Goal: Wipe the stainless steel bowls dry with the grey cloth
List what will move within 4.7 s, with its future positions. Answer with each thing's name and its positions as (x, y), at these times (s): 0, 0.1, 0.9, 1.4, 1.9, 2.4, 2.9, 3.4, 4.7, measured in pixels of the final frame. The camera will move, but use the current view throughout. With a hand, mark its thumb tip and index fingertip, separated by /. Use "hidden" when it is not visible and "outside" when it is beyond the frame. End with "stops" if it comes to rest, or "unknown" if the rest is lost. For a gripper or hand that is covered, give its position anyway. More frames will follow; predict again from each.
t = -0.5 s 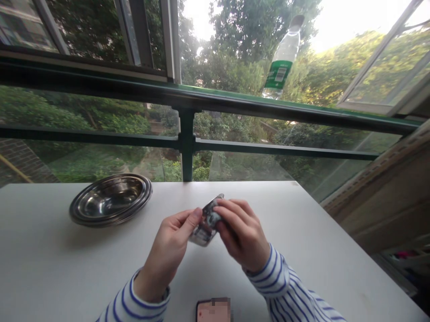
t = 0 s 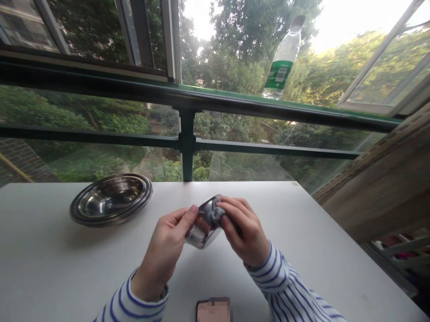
small stainless steel bowl: (205, 224) (204, 221) (199, 220) (198, 228) (181, 246) (182, 251) (185, 249) (184, 250) (188, 253)
grey cloth: (216, 215) (228, 225) (224, 224) (220, 217) (207, 245) (198, 262) (208, 255) (213, 256) (233, 236)
left hand: (201, 209)/(209, 218) (200, 208)/(208, 219) (190, 203)/(193, 218) (186, 206)/(190, 213) (160, 233)/(170, 226) (162, 243)/(169, 235) (163, 243)/(165, 242) (165, 242)/(167, 242) (170, 241)/(176, 241)
right hand: (224, 220)/(215, 208) (228, 214)/(219, 203) (224, 220)/(214, 206) (226, 221)/(216, 204) (212, 245)/(201, 224) (210, 273)/(196, 256) (203, 287)/(187, 278) (197, 297)/(182, 293) (229, 237)/(231, 218)

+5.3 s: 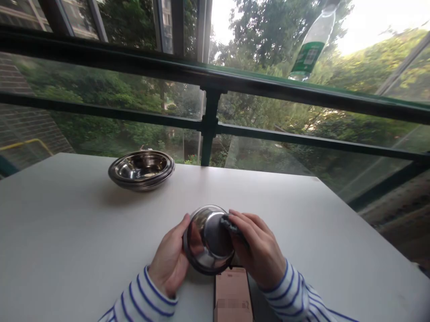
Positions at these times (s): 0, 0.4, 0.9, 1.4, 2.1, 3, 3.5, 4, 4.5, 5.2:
small stainless steel bowl: (210, 239) (207, 232) (207, 232) (210, 233) (208, 234) (202, 230) stops
grey cloth: (232, 227) (237, 223) (220, 235) (225, 233) (240, 226) (236, 211) (230, 217) (233, 217) (239, 215) (234, 216)
left hand: (195, 218)/(203, 217) (190, 215)/(197, 215) (190, 216)/(198, 217) (192, 217)/(200, 219) (190, 220)/(195, 221) (187, 215)/(191, 217) (186, 213)/(192, 215) (187, 211)/(193, 214) (187, 212)/(193, 213) (190, 212)/(197, 216)
right hand: (236, 234)/(228, 218) (239, 231)/(231, 213) (224, 253)/(218, 226) (227, 245)/(221, 225) (212, 253)/(200, 240) (202, 240)/(192, 229) (197, 248)/(187, 236) (199, 246)/(189, 232) (208, 232)/(199, 217) (197, 248)/(186, 237)

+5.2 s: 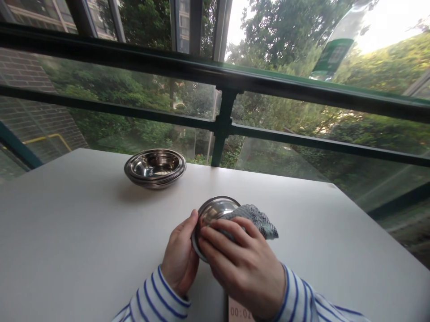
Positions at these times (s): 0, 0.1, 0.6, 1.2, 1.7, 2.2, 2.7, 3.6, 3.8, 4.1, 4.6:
small stainless steel bowl: (217, 229) (217, 231) (214, 230) (211, 230) (210, 228) (212, 229) (211, 227) (204, 220) (204, 220) (202, 220) (207, 224)
grey cloth: (251, 220) (257, 218) (238, 224) (242, 214) (235, 223) (245, 234) (241, 226) (238, 216) (238, 214) (236, 213) (237, 220)
left hand: (203, 213)/(210, 217) (203, 212)/(209, 217) (200, 212)/(205, 217) (195, 211)/(202, 212) (196, 210)/(203, 209) (195, 209)/(203, 207) (191, 210)/(200, 205) (182, 207)/(194, 201) (182, 208)/(192, 202) (181, 208)/(192, 201) (185, 211)/(193, 207)
right hand: (212, 250)/(200, 238) (218, 239)/(209, 225) (226, 229)/(217, 213) (229, 233)/(217, 212) (229, 229)/(219, 211) (235, 226)/(222, 208) (236, 224)/(223, 206) (231, 236)/(216, 220) (230, 234)/(216, 220) (229, 236)/(214, 224) (219, 249)/(205, 239)

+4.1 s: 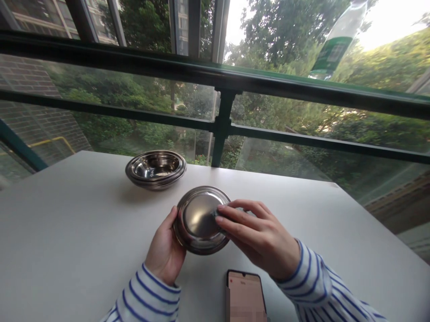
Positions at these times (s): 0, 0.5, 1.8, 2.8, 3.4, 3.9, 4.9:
small stainless steel bowl: (202, 220) (207, 224) (211, 223) (212, 226) (211, 224) (210, 226) (201, 219)
grey cloth: (235, 213) (236, 220) (234, 225) (241, 220) (239, 227) (240, 226) (212, 221)
left hand: (181, 208)/(192, 202) (185, 211)/(192, 207) (190, 213)/(196, 211) (196, 212)/(201, 214) (191, 211)/(195, 213) (188, 213)/(194, 210) (177, 210)/(183, 205)
right hand: (228, 236)/(213, 224) (218, 249)/(204, 239) (213, 255)/(198, 237) (218, 239)/(208, 221) (207, 259)/(196, 249) (211, 252)/(199, 239) (218, 241)/(207, 228)

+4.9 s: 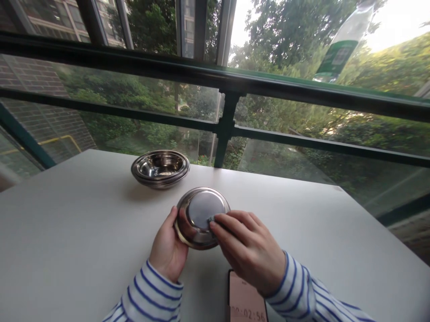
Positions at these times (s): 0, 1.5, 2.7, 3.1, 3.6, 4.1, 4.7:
small stainless steel bowl: (203, 218) (214, 228) (215, 228) (215, 228) (213, 226) (212, 225) (215, 227)
grey cloth: (214, 220) (241, 222) (242, 221) (243, 218) (238, 224) (237, 222) (245, 222)
left hand: (180, 209)/(186, 204) (195, 211)/(202, 211) stops
right hand: (220, 240)/(209, 227) (220, 241)/(208, 227) (221, 240)/(210, 224) (224, 234)/(214, 218) (230, 225)/(220, 210) (227, 232)/(216, 217) (220, 244)/(207, 230)

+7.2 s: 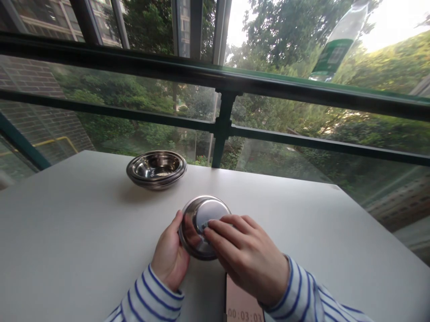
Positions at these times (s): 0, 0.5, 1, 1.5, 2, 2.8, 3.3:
grey cloth: (208, 227) (210, 226) (214, 232) (234, 227) (213, 226) (236, 226) (235, 216)
left hand: (185, 214)/(190, 212) (186, 213)/(193, 212) (186, 212)/(193, 212) (187, 213)/(194, 211) (192, 213)/(197, 212) (188, 212)/(194, 212) (196, 212)/(200, 216)
right hand: (216, 244)/(206, 230) (216, 246)/(205, 234) (216, 256)/(204, 245) (213, 253)/(199, 241) (216, 243)/(205, 228) (208, 256)/(195, 242) (219, 239)/(206, 223)

